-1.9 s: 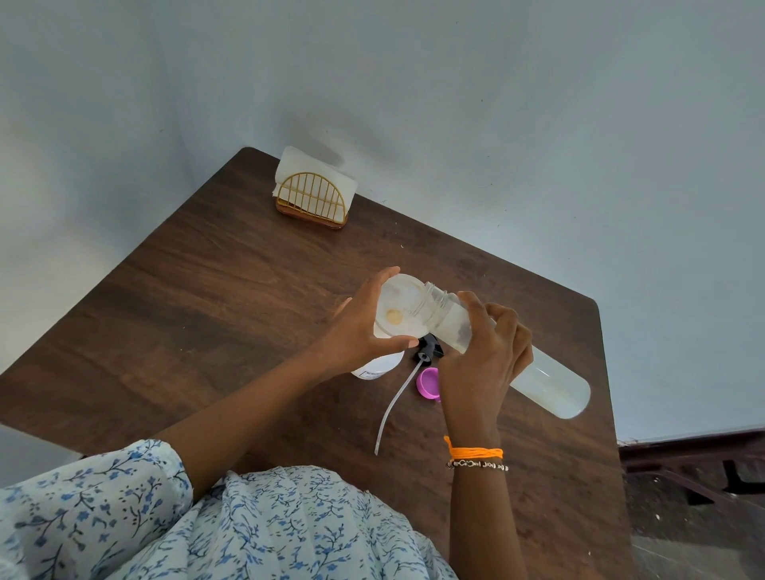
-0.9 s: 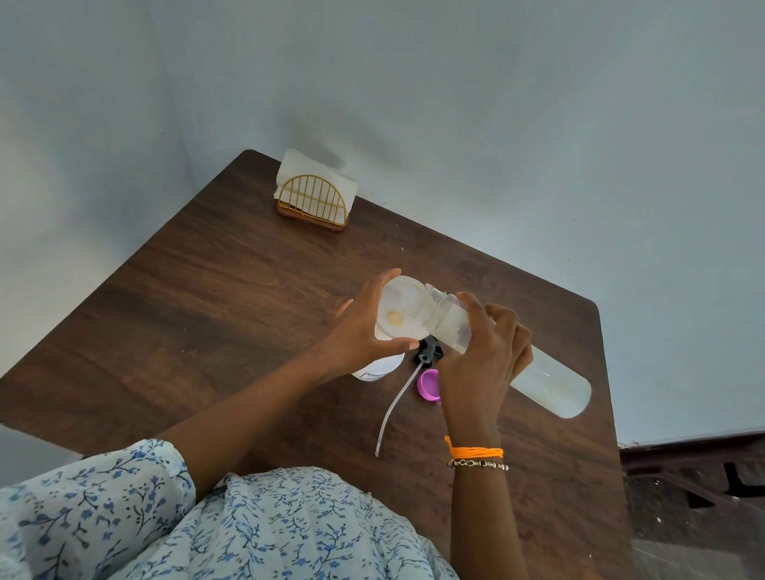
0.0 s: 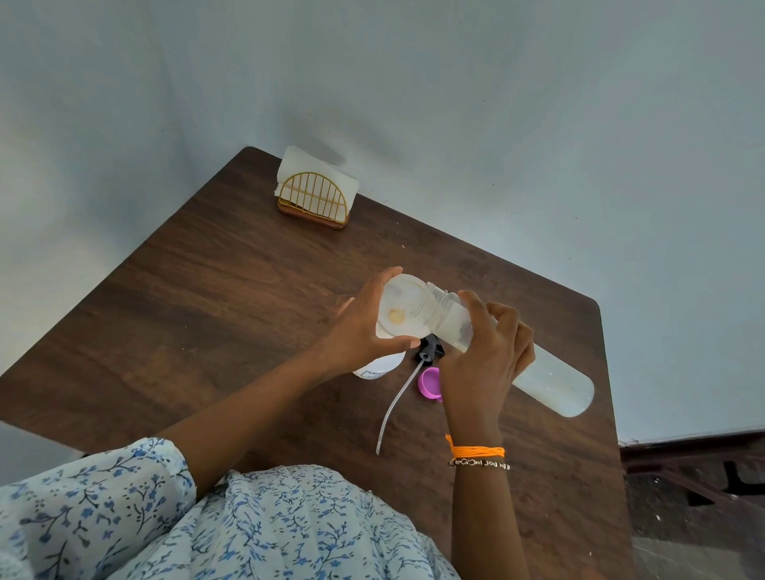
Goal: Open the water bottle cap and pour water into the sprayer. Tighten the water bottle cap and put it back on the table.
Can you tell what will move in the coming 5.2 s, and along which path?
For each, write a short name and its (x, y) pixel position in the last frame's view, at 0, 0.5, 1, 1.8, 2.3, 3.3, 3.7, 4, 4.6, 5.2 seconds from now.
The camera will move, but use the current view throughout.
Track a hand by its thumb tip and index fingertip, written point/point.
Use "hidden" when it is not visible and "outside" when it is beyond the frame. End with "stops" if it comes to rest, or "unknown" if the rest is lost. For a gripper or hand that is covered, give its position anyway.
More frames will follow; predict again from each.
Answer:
clear water bottle: (509, 349) (510, 349) (511, 350) (510, 349) (511, 348) (485, 337) (503, 291) (519, 247) (537, 129) (519, 171)
white plastic funnel: (404, 307) (404, 308) (404, 307) (404, 308) (405, 308) (406, 308) (410, 305) (411, 301) (441, 286) (441, 286)
left hand: (420, 338)/(401, 266) (420, 338)/(401, 266) (419, 338)/(400, 266) (420, 338)/(401, 266) (420, 339)/(401, 266) (420, 341)/(399, 267) (425, 343)/(400, 261) (429, 331)/(396, 254) (508, 242)/(488, 169) (491, 260)/(486, 208)
right hand: (444, 340)/(464, 294) (444, 338)/(464, 295) (450, 343)/(465, 295) (449, 348)/(462, 295) (450, 345)/(463, 293) (445, 330)/(479, 283) (475, 287)/(526, 262) (496, 238)/(561, 210) (540, 90)/(627, 57) (503, 287)/(497, 279)

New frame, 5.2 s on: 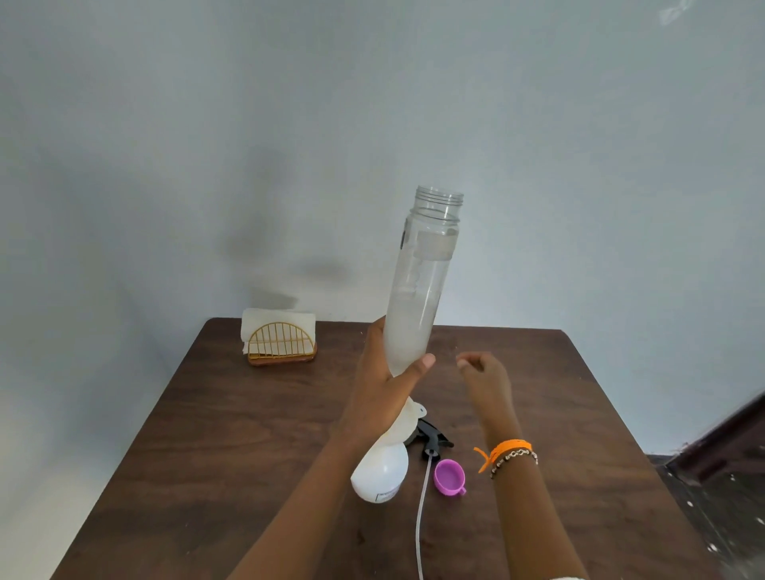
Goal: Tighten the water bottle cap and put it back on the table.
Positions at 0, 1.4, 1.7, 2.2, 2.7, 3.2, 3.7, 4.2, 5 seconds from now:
clear water bottle: (421, 282) (400, 251) (397, 242) (389, 247) (391, 250) (395, 253) (396, 261) (401, 260) (406, 272)
purple bottle cap: (449, 477) (474, 180) (455, 121) (413, 129) (419, 136) (418, 142) (410, 147) (426, 144) (426, 160)
left hand: (432, 354)/(409, 317) (421, 323)/(389, 285) (420, 312)/(388, 275) (398, 308)/(371, 266) (401, 307)/(369, 269) (400, 308)/(376, 272) (401, 320)/(384, 279) (407, 320)/(390, 276) (411, 326)/(402, 288)
right hand: (462, 363)/(455, 358) (471, 169)/(462, 152) (437, 116)/(432, 92) (433, 127)/(390, 108) (387, 132)/(398, 124) (416, 145)/(410, 127) (424, 144)/(405, 139) (426, 113)/(416, 123) (413, 155)/(398, 142)

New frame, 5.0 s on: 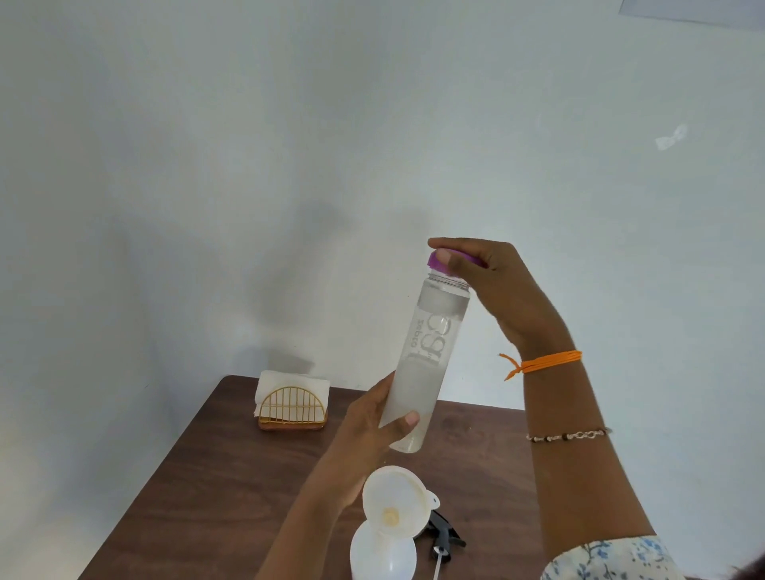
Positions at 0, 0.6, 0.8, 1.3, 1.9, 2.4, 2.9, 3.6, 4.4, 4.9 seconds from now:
clear water bottle: (428, 356) (424, 354) (422, 342) (430, 361) (413, 347) (411, 343) (397, 339) (407, 328) (426, 349) (427, 349)
purple bottle cap: (453, 262) (445, 258) (450, 256) (452, 254) (432, 263) (429, 257) (409, 253) (425, 242) (455, 258) (447, 264)
left hand: (431, 412)/(423, 371) (428, 417)/(421, 370) (429, 398)/(404, 352) (425, 420)/(434, 384) (422, 396)/(396, 353) (421, 391)/(397, 350) (410, 387)/(382, 347) (417, 375)/(387, 337) (426, 398)/(417, 354) (434, 397)/(409, 354)
right hand: (441, 254)/(427, 241) (443, 252)/(420, 235) (440, 247)/(430, 233) (430, 259)/(420, 244) (433, 238)/(421, 252) (441, 253)/(442, 235) (454, 247)/(447, 237) (431, 253)/(439, 234) (434, 259)/(435, 248) (427, 259)/(441, 250)

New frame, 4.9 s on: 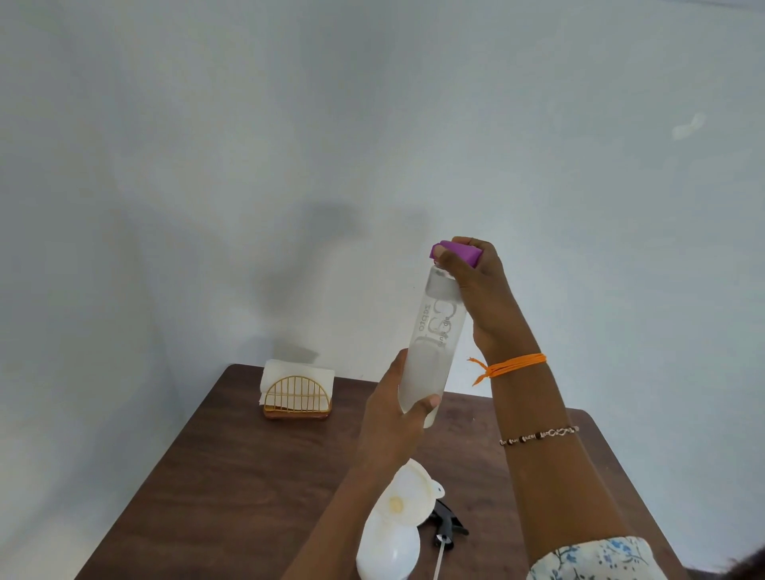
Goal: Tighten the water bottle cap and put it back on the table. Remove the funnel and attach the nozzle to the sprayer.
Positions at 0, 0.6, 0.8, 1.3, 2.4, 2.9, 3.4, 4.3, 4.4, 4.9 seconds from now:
clear water bottle: (434, 340) (408, 361) (394, 374) (369, 385) stops
purple bottle cap: (457, 254) (426, 298) (407, 323) (374, 347) stops
white plastic funnel: (405, 493) (405, 493) (405, 493) (405, 493) (405, 493) (405, 493) (401, 483) (427, 477) stops
left hand: (441, 388)/(416, 344) (407, 407)/(383, 365) (384, 421)/(363, 386) (361, 412)/(349, 393) (362, 399)/(355, 389) (361, 444)/(374, 426) (375, 522)/(391, 485) (403, 522)/(397, 496) stops
right hand: (437, 248)/(450, 240) (402, 322)/(421, 282) (386, 345)/(403, 309) (360, 369)/(373, 335) (362, 359)/(381, 329) (403, 390)/(401, 382) (421, 484)/(414, 472) (446, 493)/(437, 476) stops

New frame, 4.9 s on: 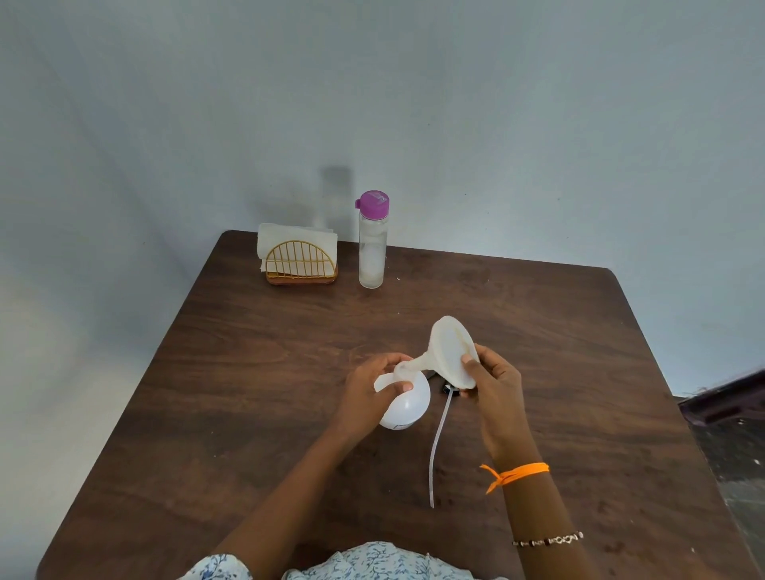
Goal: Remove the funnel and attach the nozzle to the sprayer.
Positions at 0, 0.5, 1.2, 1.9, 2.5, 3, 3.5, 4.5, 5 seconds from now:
white plastic funnel: (447, 353) (468, 351) (485, 430) (496, 437) stops
black spray nozzle with tube: (448, 386) (448, 386) (448, 386) (448, 386) (445, 367) (444, 351) (484, 244) (428, 298) (411, 362)
right hand: (463, 355)/(455, 341) (477, 358)/(472, 343) (505, 433)/(498, 421) (486, 378)/(494, 383) (441, 375)/(462, 368) (438, 357)/(458, 365) (485, 254)/(501, 261) (429, 308)/(449, 297) (413, 372)/(419, 361)

